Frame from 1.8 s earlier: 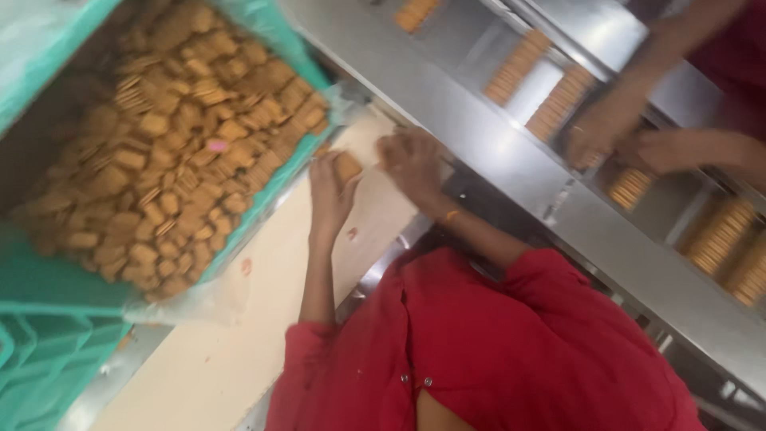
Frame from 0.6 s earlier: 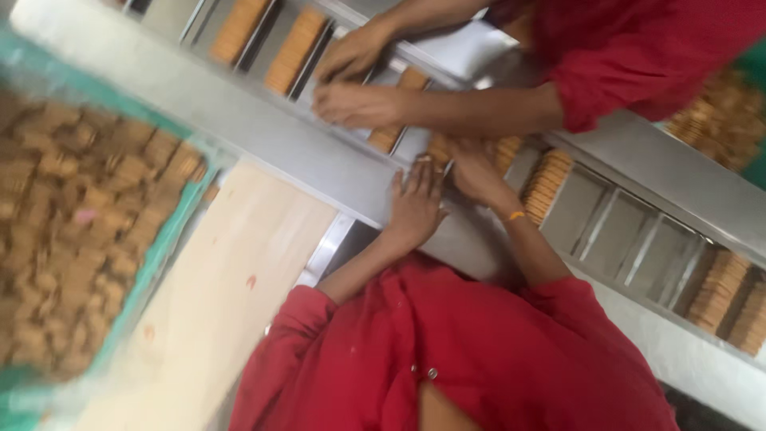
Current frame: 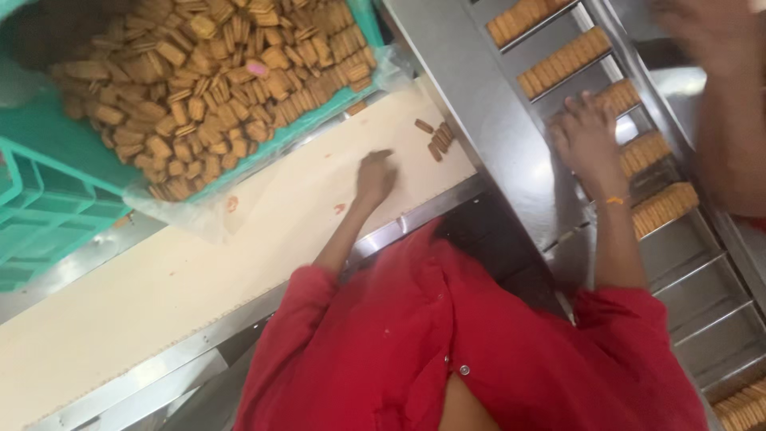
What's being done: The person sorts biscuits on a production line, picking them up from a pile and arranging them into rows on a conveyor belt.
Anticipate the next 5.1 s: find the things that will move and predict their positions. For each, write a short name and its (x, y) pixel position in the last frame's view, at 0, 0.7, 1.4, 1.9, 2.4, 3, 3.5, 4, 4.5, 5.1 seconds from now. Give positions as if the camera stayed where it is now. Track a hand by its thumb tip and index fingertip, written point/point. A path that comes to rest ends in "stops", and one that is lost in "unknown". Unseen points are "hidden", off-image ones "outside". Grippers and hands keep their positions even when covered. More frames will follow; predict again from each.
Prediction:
stack of brown biscuits: (602, 105) (489, 65) (521, 8) (463, 24) (463, 24) hidden hidden hidden hidden hidden
stack of brown biscuits: hidden hidden hidden hidden hidden hidden hidden (277, 297) (287, 297) (306, 293)
single rectangular biscuit: hidden hidden hidden hidden hidden hidden hidden (194, 322) (204, 305) (204, 305)
left hand: (392, 171)/(391, 151) (436, 82)/(444, 61) (503, 57)/(480, 23) (308, 204)/(290, 193) (154, 190)/(120, 175) (86, 219)/(48, 210) (124, 220)/(84, 202) (286, 298)/(282, 290) (298, 306)/(274, 287) (308, 302)/(292, 284)
right hand: (552, 132)/(551, 122) (466, 92)/(458, 78) (477, 154)/(475, 126) (430, 203)/(429, 182) (214, 233)/(194, 221) (285, 309)/(284, 305) (288, 206)/(278, 203) (288, 284)/(283, 277) (306, 305)/(288, 291) (317, 308)/(298, 284)

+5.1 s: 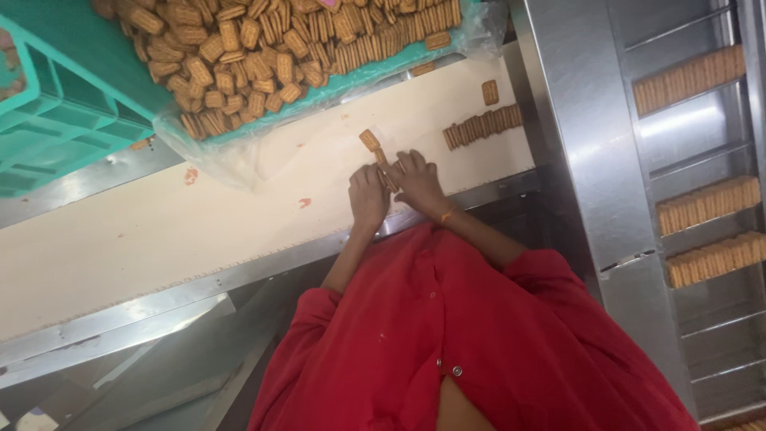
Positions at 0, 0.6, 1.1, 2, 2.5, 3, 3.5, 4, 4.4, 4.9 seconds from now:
stack of brown biscuits: (388, 178) (387, 181) (385, 188) (391, 192) (389, 193) (356, 184) (422, 161) (629, 102) (679, 129) outside
single rectangular biscuit: (382, 158) (402, 165) (402, 165) (402, 165) (402, 165) (402, 165) hidden hidden hidden hidden
left hand: (387, 188)/(376, 165) (380, 191)/(373, 173) (384, 202)/(376, 178) (389, 202)/(383, 177) (384, 213)/(374, 180) (368, 192)/(352, 172) (363, 168)/(353, 158) (614, 118)/(641, 70) (673, 141)/(716, 100) (707, 127)/(754, 114)
right hand: (396, 197)/(383, 167) (398, 202)/(388, 172) (396, 203)/(389, 177) (397, 204)/(392, 178) (397, 208)/(391, 179) (391, 192)/(383, 171) (429, 185)/(424, 159) (633, 129)/(679, 93) (671, 146)/(711, 113) outside

